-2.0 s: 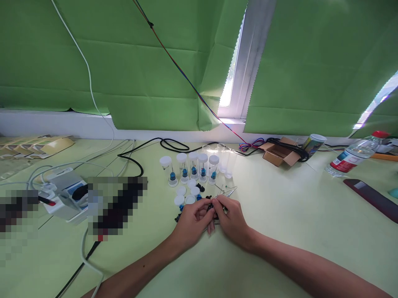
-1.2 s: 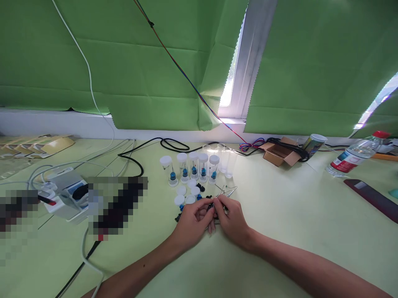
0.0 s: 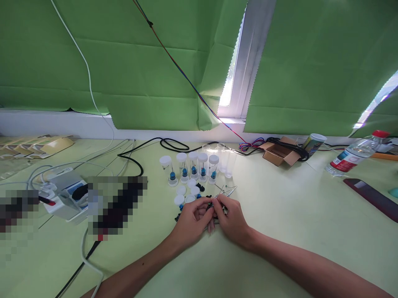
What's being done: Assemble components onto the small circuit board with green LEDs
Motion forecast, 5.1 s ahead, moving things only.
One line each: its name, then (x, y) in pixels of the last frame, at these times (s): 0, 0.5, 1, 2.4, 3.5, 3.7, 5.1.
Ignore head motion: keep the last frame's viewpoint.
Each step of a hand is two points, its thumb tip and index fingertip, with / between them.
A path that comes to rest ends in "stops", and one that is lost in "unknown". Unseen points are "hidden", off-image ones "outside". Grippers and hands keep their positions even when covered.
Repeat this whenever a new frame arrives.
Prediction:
small black component with wire lead: (210, 205) (209, 205) (210, 204) (199, 192) stops
thin metal tool: (223, 207) (223, 207) (223, 206) (221, 189) (222, 197) (222, 194) hidden
left hand: (217, 207)/(220, 205) (216, 207)/(220, 205) (215, 206)/(218, 205) (204, 194)/(204, 191) stops
right hand: (214, 200)/(222, 213) (215, 200)/(222, 213) (215, 199)/(220, 213) (220, 193)/(224, 204) (214, 198)/(212, 200) (216, 196)/(213, 199) (219, 198)/(218, 202)

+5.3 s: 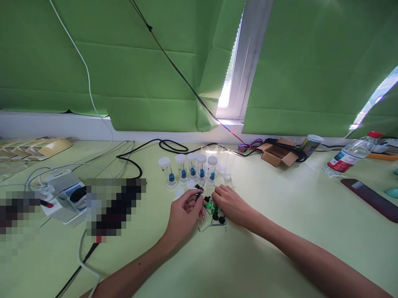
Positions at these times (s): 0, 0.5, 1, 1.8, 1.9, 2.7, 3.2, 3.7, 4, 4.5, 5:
black T-shaped plastic part: (207, 199) (207, 199) (206, 196) (211, 190) stops
right hand: (218, 199)/(217, 204) (216, 199)/(215, 204) (218, 199)/(217, 204) (219, 198)/(217, 202) (218, 198)/(217, 202) (217, 195)/(212, 199) (217, 194)/(211, 197) (217, 197)/(211, 201) stops

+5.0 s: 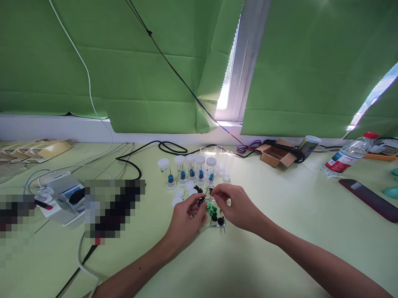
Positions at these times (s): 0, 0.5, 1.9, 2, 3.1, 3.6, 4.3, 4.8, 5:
right hand: (217, 196)/(212, 201) (217, 197)/(211, 202) (216, 196)/(210, 201) (215, 197)/(209, 201) (216, 200)/(212, 201) (215, 201)/(213, 204) (217, 199)/(217, 210) stops

